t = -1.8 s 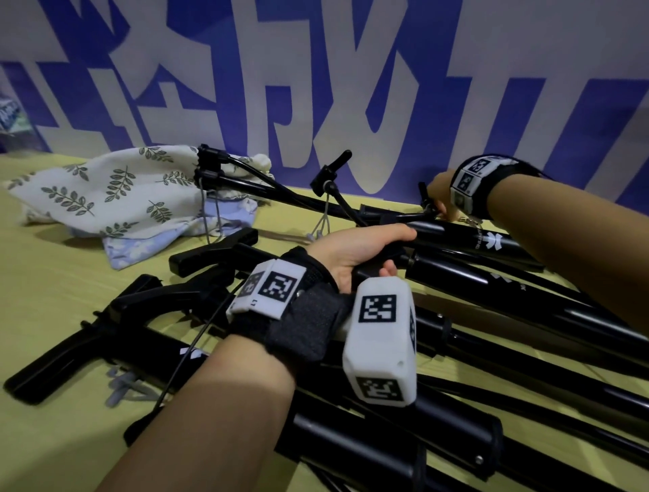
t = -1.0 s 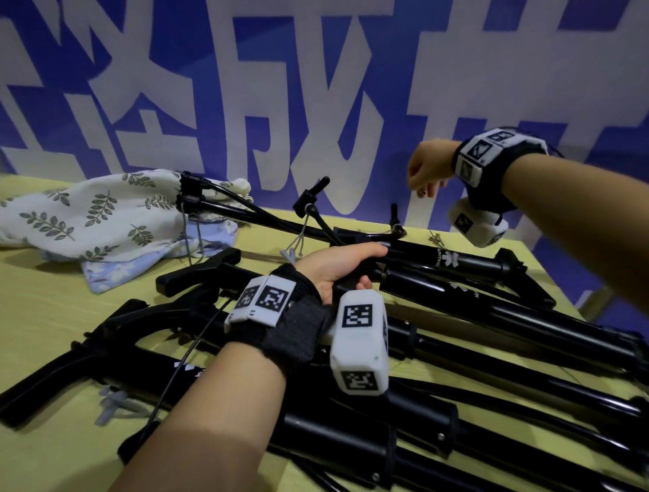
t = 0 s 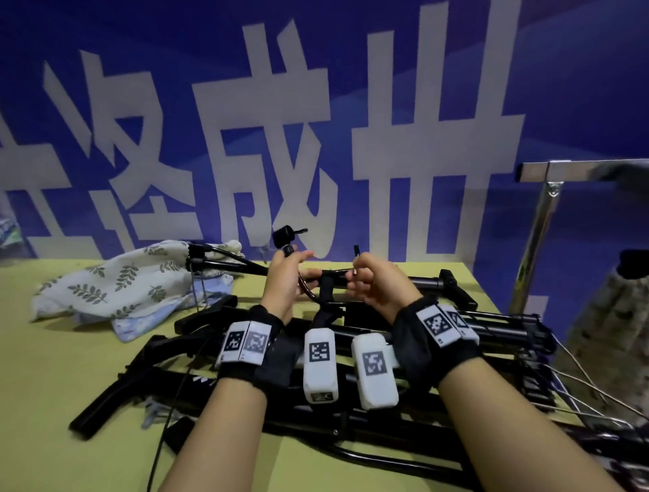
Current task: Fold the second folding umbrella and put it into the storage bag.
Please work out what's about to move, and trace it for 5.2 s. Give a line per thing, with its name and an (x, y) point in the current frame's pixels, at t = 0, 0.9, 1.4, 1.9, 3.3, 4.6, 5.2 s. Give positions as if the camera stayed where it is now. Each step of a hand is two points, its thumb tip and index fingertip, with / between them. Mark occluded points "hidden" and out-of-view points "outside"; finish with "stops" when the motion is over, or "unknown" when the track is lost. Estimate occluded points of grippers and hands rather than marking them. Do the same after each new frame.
black bicycle pump with hose: (446, 323) (445, 328) (418, 311) (420, 311) (422, 314) (418, 315) (469, 292)
small metal inflation needle: hidden hidden (331, 280) (327, 283) (330, 290) (283, 256) hidden
left hand: (304, 254)/(306, 250) (254, 255)/(269, 253) (306, 287)/(313, 294) (317, 288)/(323, 295) (328, 295)/(332, 305) (281, 259)/(291, 268) (325, 206)/(349, 212)
right hand: (354, 264)/(352, 267) (357, 274)/(355, 275) (344, 273)/(326, 277) (340, 274)/(339, 278) (335, 287)/(331, 283) (401, 337)/(394, 323) (415, 308)/(403, 289)

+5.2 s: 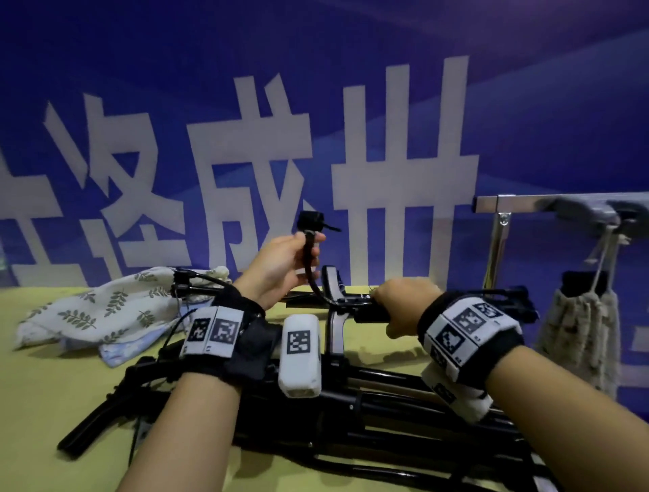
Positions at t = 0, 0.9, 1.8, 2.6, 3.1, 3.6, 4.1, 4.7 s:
black bicycle pump with hose: (431, 307) (472, 300) (417, 260) (354, 258) (359, 260) (438, 246) (592, 294) (616, 307)
white leaf-print drawstring bag: (110, 307) (110, 307) (110, 307) (92, 309) (144, 263) (235, 213) (353, 350) (378, 366)
left hand: (305, 234)/(326, 239) (359, 250)/(362, 261) (207, 292)/(218, 294) (159, 284)/(158, 271) (134, 245)/(137, 226) (202, 134)/(201, 161) (319, 284)/(329, 289) (380, 392)/(371, 389)
right hand: (387, 324)/(378, 307) (409, 326)/(392, 300) (343, 283)/(329, 272) (291, 279)/(283, 272) (301, 272)/(293, 268) (360, 237)/(354, 224) (474, 270)/(472, 253) (489, 283)/(483, 258)

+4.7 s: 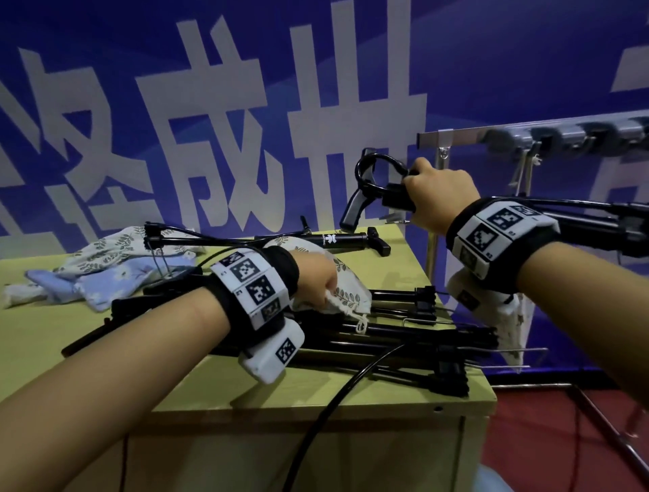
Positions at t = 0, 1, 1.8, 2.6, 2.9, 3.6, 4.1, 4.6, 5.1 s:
black bicycle pump with hose: (507, 213) (432, 157) (473, 114) (364, 119) (342, 121) (322, 111) (363, 39) (538, 64) (540, 207)
white leaf-print drawstring bag: (324, 282) (313, 209) (301, 217) (343, 221) (342, 216) (332, 198) (398, 153) (612, 186) outside
left hand: (326, 302)/(319, 300) (306, 191)/(323, 150) (299, 144)/(305, 141) (389, 118)/(371, 128) (365, 116)/(346, 124) (345, 87)/(334, 91) (389, 23)/(382, 24) (567, 55)/(561, 54) (569, 192)/(551, 207)
right hand: (413, 205)/(411, 185) (365, 174)/(363, 144) (368, 160)/(369, 168) unknown

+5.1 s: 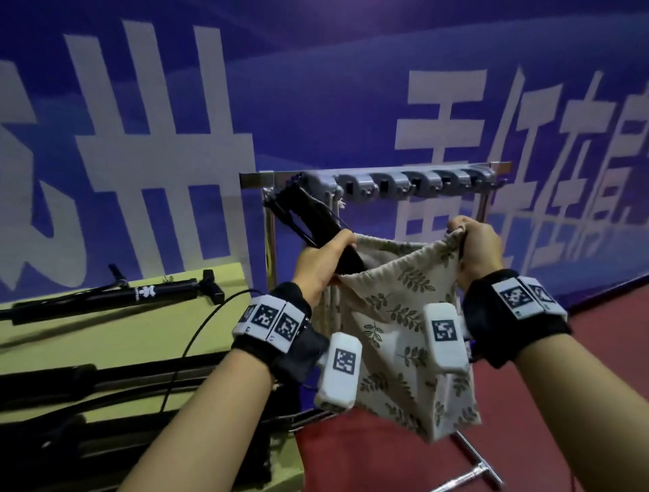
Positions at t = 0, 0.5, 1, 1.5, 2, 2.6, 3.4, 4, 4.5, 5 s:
black bicycle pump with hose: (340, 249) (341, 280) (332, 288) (327, 275) (318, 270) (331, 292) (338, 317) (323, 339) (349, 313) (320, 296)
white leaf-print drawstring bag: (408, 330) (397, 383) (375, 363) (367, 363) (359, 367) (366, 394) (370, 378) (372, 400) (363, 380) (361, 354)
left hand: (356, 236)/(350, 248) (362, 298)/(346, 306) (347, 300)/(340, 300) (326, 303)/(323, 298) (310, 294)/(318, 292) (330, 304)/(316, 287) (315, 302)/(307, 292) (317, 302)/(323, 309) (311, 259)/(321, 264) (290, 246)/(280, 237)
right hand: (452, 235)/(458, 232) (424, 257)/(428, 264) (411, 288)/(399, 279) (402, 294)/(405, 303) (398, 329)/(393, 305) (385, 298)/(370, 274) (393, 295)/(383, 279) (388, 306)/(380, 291) (399, 309)/(379, 309) (390, 298)/(384, 295)

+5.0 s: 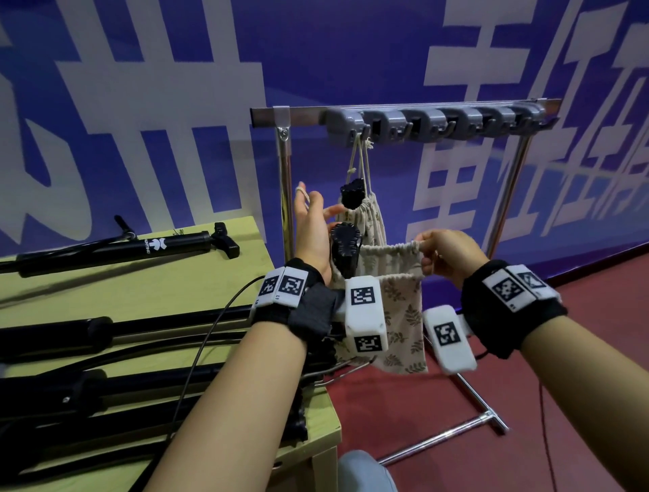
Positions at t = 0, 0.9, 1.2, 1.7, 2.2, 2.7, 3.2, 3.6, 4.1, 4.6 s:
black bicycle pump with hose: (346, 249) (368, 255) (373, 257) (373, 261) (388, 260) (384, 282) (402, 291) (402, 273) (382, 266) (380, 270)
white leaf-print drawstring bag: (390, 309) (400, 314) (397, 327) (399, 336) (397, 320) (398, 348) (399, 356) (399, 341) (397, 355) (391, 360)
left hand: (314, 191)/(300, 183) (345, 231)/(334, 200) (349, 218)/(329, 191) (360, 227)/(347, 201) (351, 196)/(329, 186) (345, 241)/(350, 245) (360, 256)/(373, 246) (360, 248)/(372, 222) (361, 212)/(370, 217) (358, 215)/(374, 225)
right hand: (422, 251)/(418, 247) (427, 209)/(420, 229) (424, 208)/(408, 237) (423, 217)/(411, 223) (416, 208)/(415, 231) (433, 241)/(422, 231) (425, 253)/(416, 250) (430, 247)/(416, 226) (420, 222)/(412, 240) (404, 229)/(403, 251)

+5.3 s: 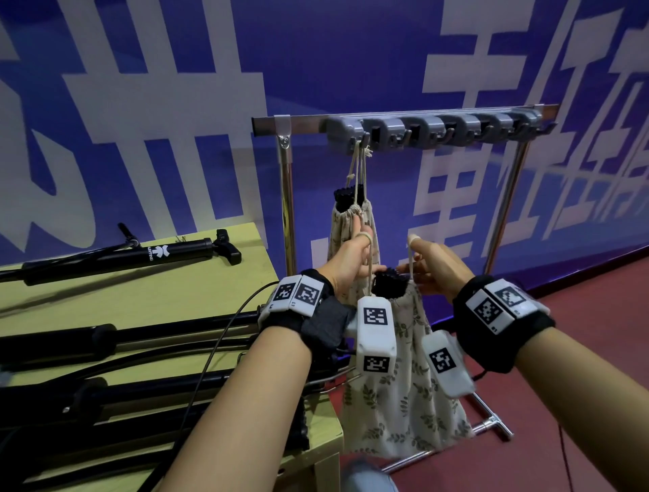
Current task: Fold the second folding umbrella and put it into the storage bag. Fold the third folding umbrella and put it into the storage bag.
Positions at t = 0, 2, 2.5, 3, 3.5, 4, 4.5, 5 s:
black bicycle pump with hose: (390, 284) (431, 222) (414, 162) (411, 186) (405, 186) (395, 187) stops
white leaf-print drawstring bag: (404, 375) (417, 311) (395, 263) (396, 272) (389, 279) (397, 288) stops
left hand: (367, 224)/(357, 211) (410, 189)/(412, 193) (384, 148)/(407, 138) (395, 184)/(399, 159) (392, 191)/(402, 181) (331, 191)/(352, 184) (234, 191)/(254, 191) (90, 268)/(111, 267)
right hand: (407, 234)/(403, 254) (432, 190)/(429, 203) (421, 123)/(416, 129) (405, 152)/(400, 156) (418, 174)/(401, 173) (408, 187)/(394, 190) (305, 196)/(289, 203) (174, 251)/(174, 258)

